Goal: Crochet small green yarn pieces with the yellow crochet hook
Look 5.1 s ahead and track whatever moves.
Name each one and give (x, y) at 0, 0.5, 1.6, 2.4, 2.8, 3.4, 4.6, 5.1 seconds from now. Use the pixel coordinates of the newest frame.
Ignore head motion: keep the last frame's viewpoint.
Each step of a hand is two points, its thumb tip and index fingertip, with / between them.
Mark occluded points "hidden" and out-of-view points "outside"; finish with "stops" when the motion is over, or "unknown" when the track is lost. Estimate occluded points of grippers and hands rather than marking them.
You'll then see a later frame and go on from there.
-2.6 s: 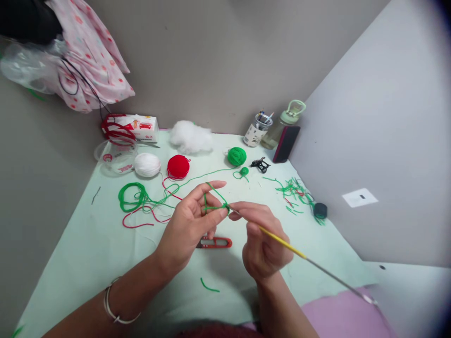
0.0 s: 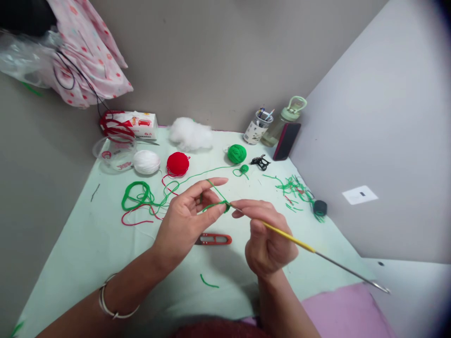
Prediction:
yellow crochet hook: (285, 236) (286, 219) (276, 203) (275, 201) (283, 228) (278, 206) (270, 203) (267, 196)
left hand: (228, 203)/(227, 183) (227, 199)/(229, 184) (227, 199)/(229, 189) (228, 203)/(229, 188) (228, 204)/(227, 189) (226, 201)/(226, 182) (231, 207)/(228, 180) (228, 208)/(239, 188)
right hand: (252, 220)/(240, 213) (254, 210)/(242, 205) (260, 200)/(250, 199) (261, 198)/(248, 201) (250, 214)/(237, 209) (262, 202)/(249, 202) (256, 199)/(246, 201) (260, 191)/(251, 199)

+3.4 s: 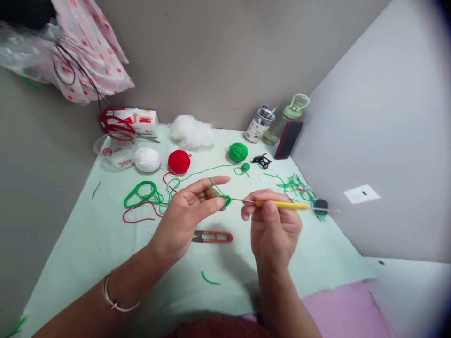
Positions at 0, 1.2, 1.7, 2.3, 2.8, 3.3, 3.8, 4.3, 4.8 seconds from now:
yellow crochet hook: (281, 205) (273, 202) (270, 194) (271, 209) (269, 211) (271, 205) (277, 197) (288, 230) (252, 252)
small green crochet piece with trailing yarn: (225, 201) (231, 204) (228, 207) (230, 202) (227, 201) (233, 206) (229, 206) (229, 204) (227, 202)
left hand: (229, 199)/(228, 179) (234, 205)/(231, 178) (231, 206)/(242, 186) (234, 202)/(232, 181) (230, 198)/(225, 172) (236, 204)/(233, 179) (231, 202)/(233, 181) (230, 201)/(230, 180) (233, 201)/(229, 178)
right hand: (265, 201)/(252, 200) (259, 197)/(249, 199) (263, 189)/(254, 197) (244, 202)/(236, 197) (245, 201)/(237, 197) (251, 199)/(243, 196) (266, 193)/(252, 199) (256, 215)/(243, 209) (236, 217)/(224, 210)

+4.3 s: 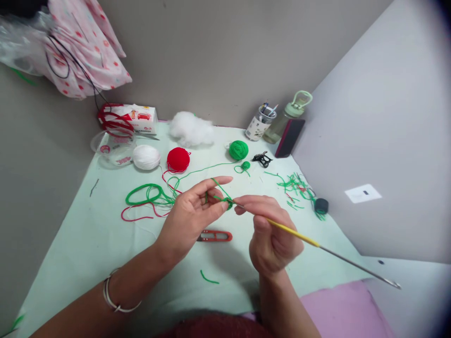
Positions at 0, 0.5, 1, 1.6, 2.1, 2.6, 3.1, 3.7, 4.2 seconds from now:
yellow crochet hook: (290, 231) (253, 253) (279, 200) (267, 224) (273, 206) (275, 208) (263, 230) (282, 200) (272, 203)
right hand: (256, 215)/(243, 208) (236, 217)/(223, 210) (266, 195)/(254, 196) (238, 206)/(232, 198) (252, 199)/(246, 194) (253, 200)/(246, 196) (238, 209)/(233, 202) (268, 194)/(256, 196) (253, 199)/(246, 196)

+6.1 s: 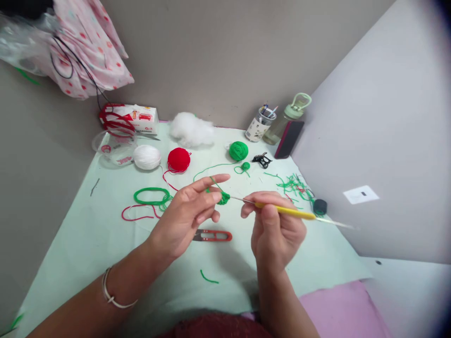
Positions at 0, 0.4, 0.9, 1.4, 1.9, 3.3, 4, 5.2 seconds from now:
yellow crochet hook: (284, 210) (258, 235) (280, 204) (277, 203) (278, 195) (287, 233) (282, 205) (268, 198)
small green crochet piece with trailing yarn: (223, 197) (228, 201) (225, 199) (229, 203) (229, 207) (229, 202) (225, 199) (229, 199)
left hand: (229, 194)/(231, 179) (237, 201)/(232, 179) (229, 196)/(235, 180) (235, 201)/(238, 184) (234, 202)/(237, 186) (231, 201)/(230, 185) (228, 195)/(231, 178) (230, 195)/(231, 181)
right hand: (262, 203)/(251, 199) (239, 207)/(231, 201) (261, 200)/(254, 197) (264, 198)/(255, 198) (268, 192)/(257, 197) (258, 217)/(242, 210) (268, 199)/(258, 197) (255, 194)/(246, 193)

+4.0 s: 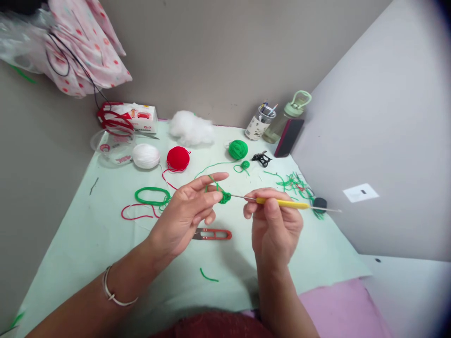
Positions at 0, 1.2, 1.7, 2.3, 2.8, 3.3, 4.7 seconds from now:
yellow crochet hook: (282, 203) (268, 196) (257, 204) (255, 198) (252, 198) (247, 214) (242, 212)
small green crochet piece with trailing yarn: (224, 197) (229, 197) (230, 201) (229, 200) (228, 198) (219, 209) (215, 200)
left hand: (228, 193)/(230, 177) (229, 193)/(231, 180) (234, 203)/(234, 183) (224, 192)/(229, 184) (215, 186)/(219, 176) (219, 187)/(222, 177) (205, 181)/(212, 179)
right hand: (268, 197)/(258, 196) (255, 192)/(246, 192) (230, 199)/(232, 196) (233, 194)/(235, 193) (225, 201)/(232, 193) (217, 211)/(224, 212) (213, 202)/(221, 203)

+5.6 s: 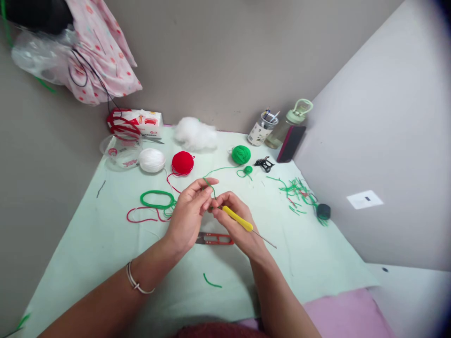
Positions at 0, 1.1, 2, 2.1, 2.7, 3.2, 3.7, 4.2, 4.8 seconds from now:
yellow crochet hook: (237, 218) (235, 220) (204, 210) (202, 211) (202, 211) (200, 211) (200, 221) (202, 214) hidden
small green crochet piece with trailing yarn: (214, 202) (232, 199) (214, 195) (212, 195) (211, 197) (212, 198) (213, 204) stops
left hand: (216, 188)/(217, 183) (235, 208)/(228, 189) (218, 198)/(220, 194) (219, 199)/(220, 193) (216, 191)/(220, 192) (215, 191)/(214, 184) (217, 201)/(217, 200) (217, 211)/(219, 212) (216, 208)/(210, 207)
right hand: (213, 209)/(218, 208) (232, 202)/(228, 199) (222, 200)/(225, 191) (221, 199)/(222, 194) (232, 187)/(231, 195) (222, 198)/(222, 203) (234, 201)/(230, 196) (225, 208)/(225, 215) (221, 207)/(214, 211)

